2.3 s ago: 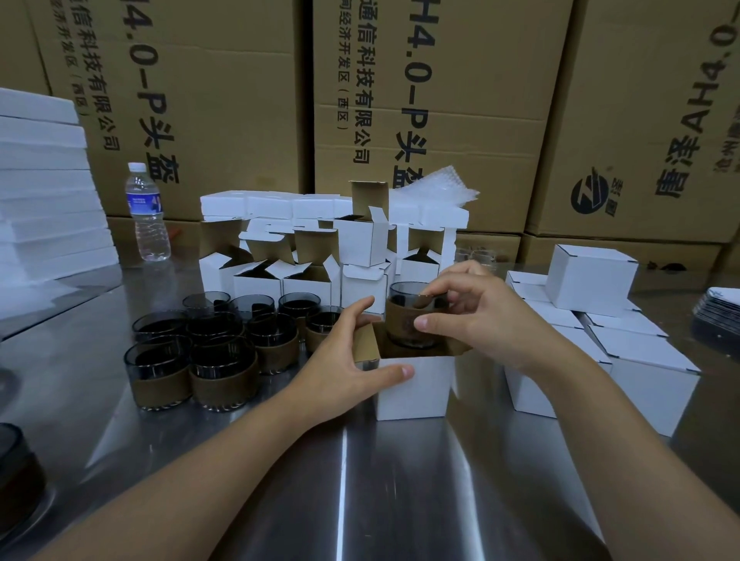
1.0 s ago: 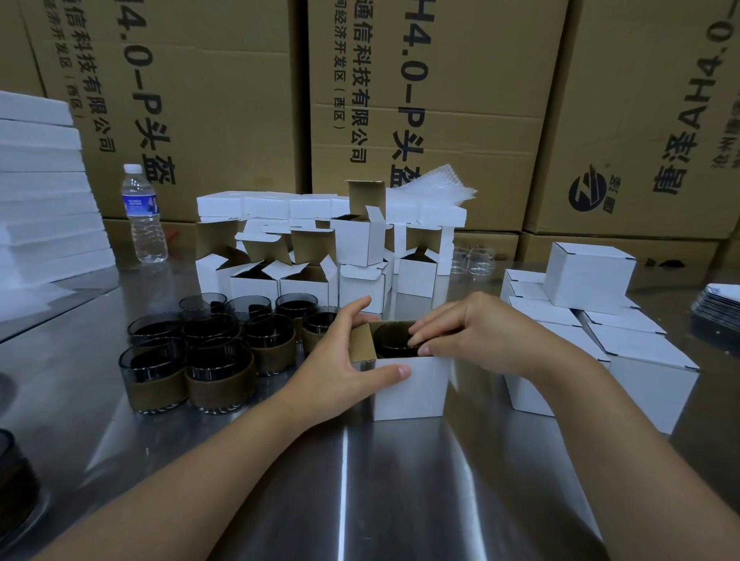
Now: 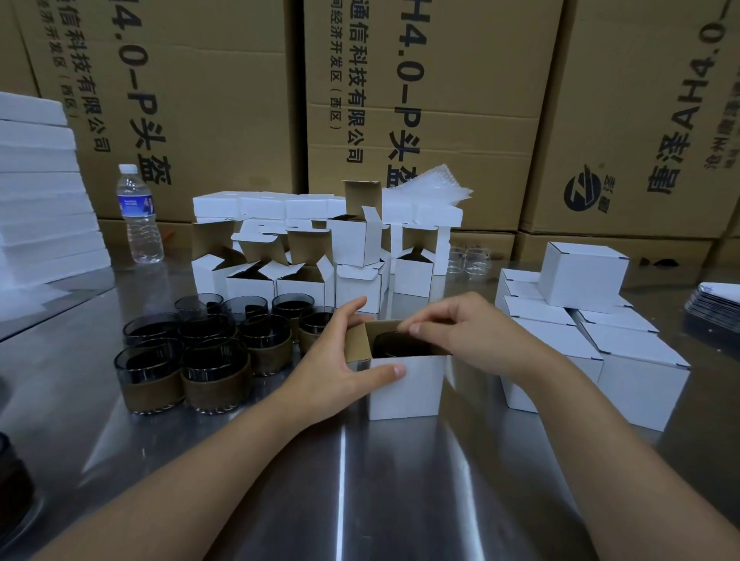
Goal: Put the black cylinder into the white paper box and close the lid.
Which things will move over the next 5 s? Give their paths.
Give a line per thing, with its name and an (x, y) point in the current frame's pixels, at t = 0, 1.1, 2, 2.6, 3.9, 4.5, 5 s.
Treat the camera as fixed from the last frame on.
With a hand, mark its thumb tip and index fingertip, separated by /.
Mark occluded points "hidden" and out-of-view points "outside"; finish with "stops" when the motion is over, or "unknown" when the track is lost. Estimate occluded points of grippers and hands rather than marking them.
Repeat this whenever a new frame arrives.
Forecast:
left hand: (402, 368)/(370, 292) (331, 344)/(351, 319) (372, 327)/(375, 329) (373, 329)/(378, 334) (354, 322)/(376, 313) (375, 333)/(386, 325) (395, 371)/(396, 336)
right hand: (406, 324)/(393, 333) (437, 341)/(438, 329) (432, 330)/(422, 323) (416, 339)/(395, 335) (420, 336)/(413, 324) (423, 343)/(405, 330) (417, 378)/(400, 339)

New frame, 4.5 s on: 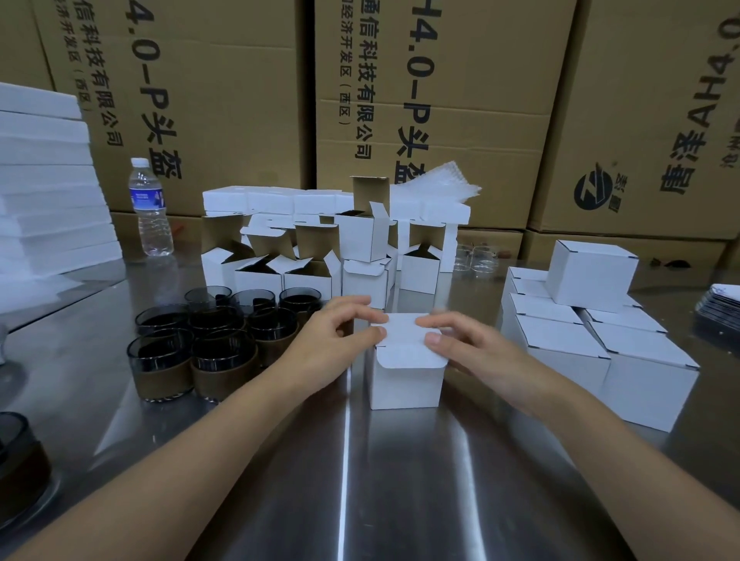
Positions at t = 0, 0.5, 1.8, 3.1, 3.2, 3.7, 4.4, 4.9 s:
white paper box: (406, 365) (407, 366) (408, 367) (407, 366) (407, 366) (410, 347) (479, 292) (484, 294)
left hand: (381, 328)/(392, 320) (400, 365)/(402, 330) (398, 339)/(402, 318) (383, 334)/(405, 335) (385, 335)/(406, 335) (393, 331)/(398, 303) (405, 370)/(420, 320) (410, 379)/(427, 340)
right hand: (429, 338)/(411, 325) (422, 373)/(405, 333) (422, 339)/(412, 318) (413, 329)/(411, 343) (411, 326)/(414, 340) (391, 348)/(406, 336) (454, 311)/(470, 289) (375, 257)/(377, 231)

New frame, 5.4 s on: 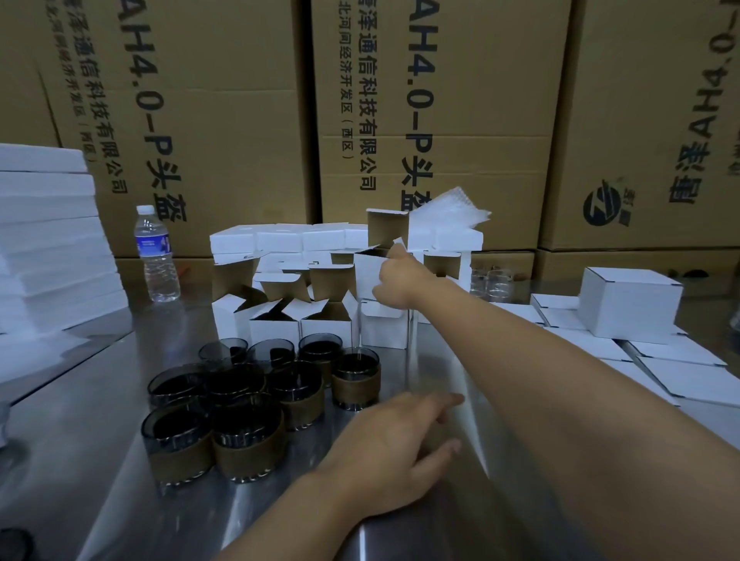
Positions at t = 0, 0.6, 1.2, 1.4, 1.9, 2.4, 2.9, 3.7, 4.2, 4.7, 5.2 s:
white paper box: (379, 272) (461, 311) (430, 449) (430, 460) (448, 463) (447, 455) (449, 459) (450, 459) (449, 462) (448, 457) (447, 452)
left hand: (462, 437)/(468, 387) (437, 401)/(420, 327) (428, 391)/(429, 356) (417, 394)/(427, 370) (380, 380)/(409, 354) (370, 415)/(408, 354) (400, 382)/(410, 346) (462, 425)/(402, 351) (464, 428)/(416, 369) (461, 422)/(402, 352) (459, 419)/(410, 370)
right hand: (377, 284)/(387, 283) (469, 335)/(468, 325) (456, 447)/(445, 440) (451, 447)/(430, 424) (475, 397)/(463, 383) (480, 393)/(464, 387) (475, 395)/(467, 399) (473, 396)/(467, 388) (470, 395)/(465, 390) (474, 398)/(468, 391) (473, 393)/(463, 383)

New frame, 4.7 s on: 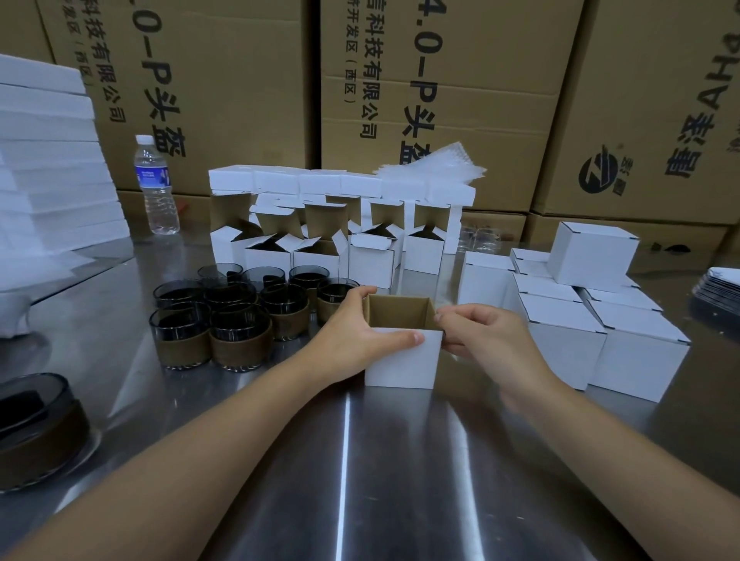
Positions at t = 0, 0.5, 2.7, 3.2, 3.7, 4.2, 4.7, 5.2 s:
dark glass cylinder with brown sleeve: (36, 431) (36, 431) hidden hidden (386, 266) (419, 278) (424, 270) (474, 257)
left hand: (420, 332)/(380, 280) (420, 331)/(385, 295) unknown

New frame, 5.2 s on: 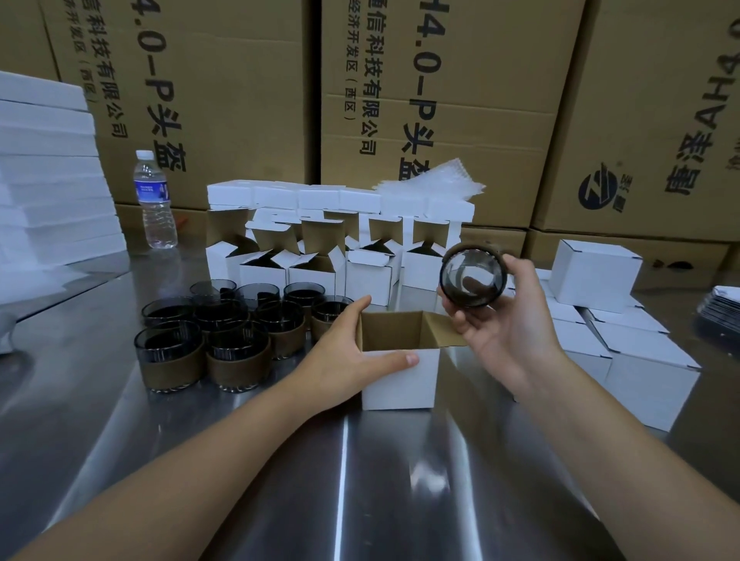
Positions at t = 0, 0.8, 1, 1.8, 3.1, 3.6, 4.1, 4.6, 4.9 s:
dark glass cylinder with brown sleeve: (473, 276) (477, 270) (455, 274) (409, 301) (403, 341) stops
left hand: (413, 355)/(373, 289) (419, 354)/(374, 288) (415, 355)/(374, 289) (418, 356)/(377, 291) (412, 343)/(376, 282) (331, 315)/(343, 303) (348, 319)/(357, 321) (382, 327)/(383, 329) (382, 328)/(383, 331)
right hand: (491, 258)/(456, 277) (498, 255)/(459, 277) (479, 249)/(464, 259) (409, 307)/(415, 287) (428, 294)/(403, 295) (465, 345)/(448, 319) (455, 354)/(444, 334) (450, 348)/(442, 331) (440, 332)/(436, 328)

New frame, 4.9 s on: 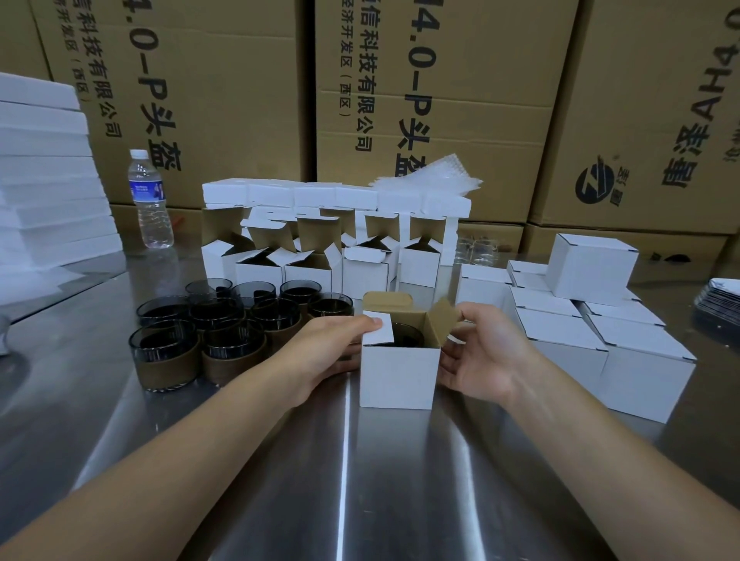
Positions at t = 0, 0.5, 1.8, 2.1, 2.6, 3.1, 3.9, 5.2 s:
left hand: (378, 324)/(379, 327) (379, 321)/(386, 320) (359, 311)/(380, 311) (377, 325)/(382, 313) (386, 329)/(399, 328) (387, 353)/(395, 312) (385, 337)/(393, 313) (384, 330)/(391, 335)
right hand: (436, 327)/(432, 323) (413, 325)/(412, 326) (427, 315)/(411, 317) (411, 321)/(408, 315) (405, 340)/(399, 330) (412, 361)/(400, 322) (408, 335)/(399, 317) (403, 331)/(398, 332)

